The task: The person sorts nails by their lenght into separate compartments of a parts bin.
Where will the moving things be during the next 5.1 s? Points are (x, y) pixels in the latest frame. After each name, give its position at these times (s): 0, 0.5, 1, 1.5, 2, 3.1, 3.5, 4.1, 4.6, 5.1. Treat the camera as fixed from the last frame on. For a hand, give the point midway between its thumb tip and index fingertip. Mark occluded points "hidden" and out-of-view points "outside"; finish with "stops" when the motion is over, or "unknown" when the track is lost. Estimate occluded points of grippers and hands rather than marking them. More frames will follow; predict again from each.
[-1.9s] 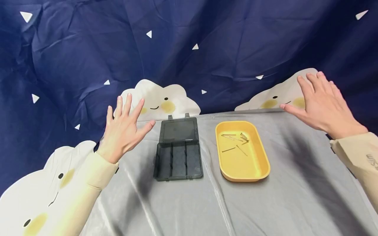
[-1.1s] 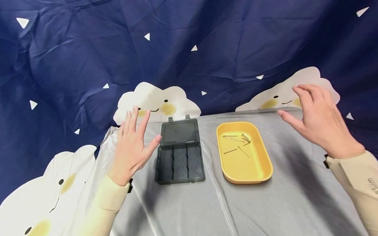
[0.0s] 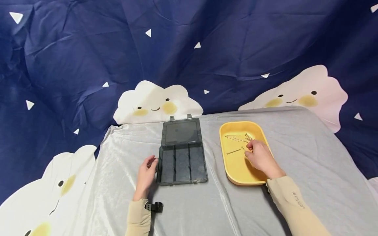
thin metal nail: (244, 149) (244, 149) (245, 154) (246, 159) (245, 159) (245, 148) (241, 143) (225, 139) (200, 143) (185, 145)
right hand: (252, 150) (251, 152) (250, 155) (252, 162) (253, 162) (251, 152) (247, 146) (230, 142) (205, 145) (192, 148)

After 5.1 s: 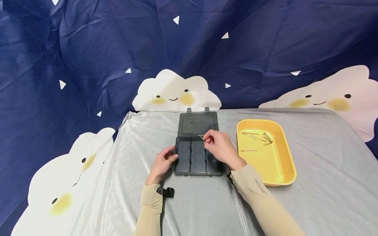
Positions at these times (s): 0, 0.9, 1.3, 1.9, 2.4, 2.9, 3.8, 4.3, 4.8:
thin metal nail: (203, 138) (196, 145) (199, 148) stops
right hand: (209, 142) (203, 146) (204, 143) (210, 138) (220, 129) (242, 121) (257, 143) (256, 153) (257, 160)

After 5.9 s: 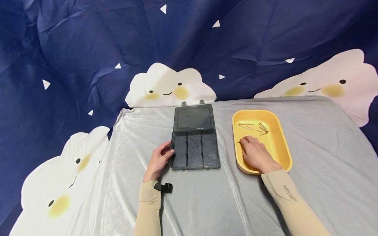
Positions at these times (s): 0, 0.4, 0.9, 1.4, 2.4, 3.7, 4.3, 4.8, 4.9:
thin metal nail: (240, 142) (241, 145) (244, 152) (244, 153) (247, 155) (254, 139) (245, 131) (236, 128) (234, 129)
right hand: (246, 145) (246, 147) (251, 154) (252, 156) (255, 157) (260, 141) (252, 133) (242, 130) (240, 130)

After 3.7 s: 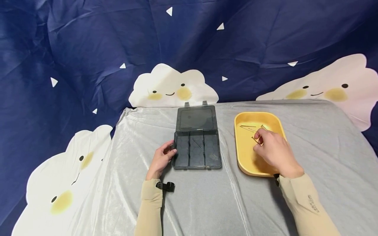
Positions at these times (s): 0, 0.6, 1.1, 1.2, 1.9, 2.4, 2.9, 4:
thin metal nail: (256, 140) (248, 132) (238, 129) (236, 129) (221, 134) (210, 138) (200, 141) (196, 148)
right hand: (261, 143) (254, 134) (244, 131) (242, 131) (227, 135) (215, 140) (206, 142) (201, 144)

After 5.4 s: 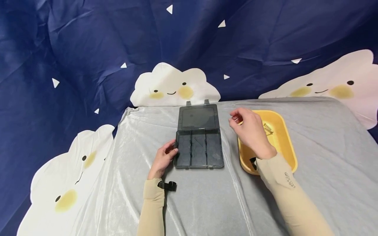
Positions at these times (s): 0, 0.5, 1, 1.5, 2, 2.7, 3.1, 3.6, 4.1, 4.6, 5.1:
thin metal nail: (248, 127) (248, 127) (248, 127) (248, 127) (246, 127) (245, 134) (248, 138) (248, 138) (247, 139) (247, 136) (247, 133)
right hand: (236, 117) (257, 113) (256, 119) (252, 127) (251, 129) (252, 133) (255, 140) (256, 142) (255, 142) (254, 140) (255, 135)

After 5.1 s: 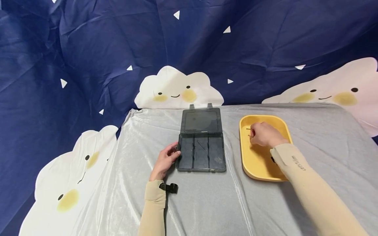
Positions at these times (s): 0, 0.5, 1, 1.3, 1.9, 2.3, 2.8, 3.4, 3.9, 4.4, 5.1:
thin metal nail: (250, 136) (249, 132) (243, 129) (238, 128) (226, 131) (217, 134) (205, 145) (201, 152) (201, 155) hidden hidden
right hand: (258, 139) (258, 134) (251, 131) (246, 130) (234, 132) (223, 134) (210, 146) (207, 152) (206, 151) (209, 148) (230, 128)

